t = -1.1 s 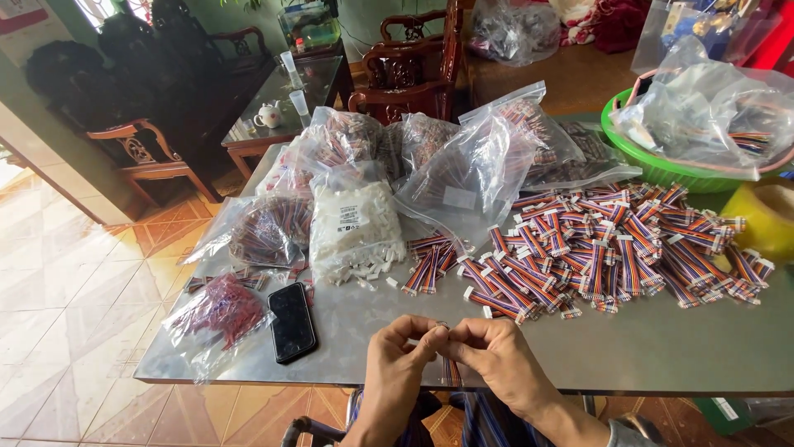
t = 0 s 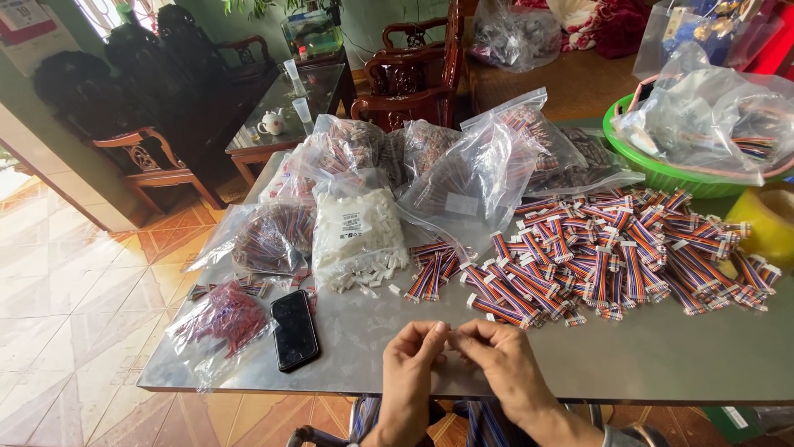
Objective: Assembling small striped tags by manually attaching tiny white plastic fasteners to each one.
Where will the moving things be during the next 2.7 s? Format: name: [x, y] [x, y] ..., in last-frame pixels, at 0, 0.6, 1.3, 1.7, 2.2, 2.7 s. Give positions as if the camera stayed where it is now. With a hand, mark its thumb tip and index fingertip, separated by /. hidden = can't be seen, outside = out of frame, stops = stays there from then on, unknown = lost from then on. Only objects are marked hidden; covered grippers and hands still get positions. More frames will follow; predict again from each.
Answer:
striped ribbon wire tag: [449, 345] [464, 333] [462, 340] [463, 343] stops
tiny white plastic fastener: [395, 289] [413, 308] [437, 333] [442, 339] [447, 349] [441, 344]
left hand: [445, 325]/[446, 336] [397, 305]/[395, 306] [432, 332]/[441, 323] [437, 337]/[446, 328] [443, 351]/[449, 336] [436, 347]/[445, 336]
right hand: [448, 334]/[448, 347] [459, 330]/[459, 340] [454, 342]/[452, 353] [457, 343]/[462, 358] [458, 348]/[462, 362] [455, 350]/[455, 359]

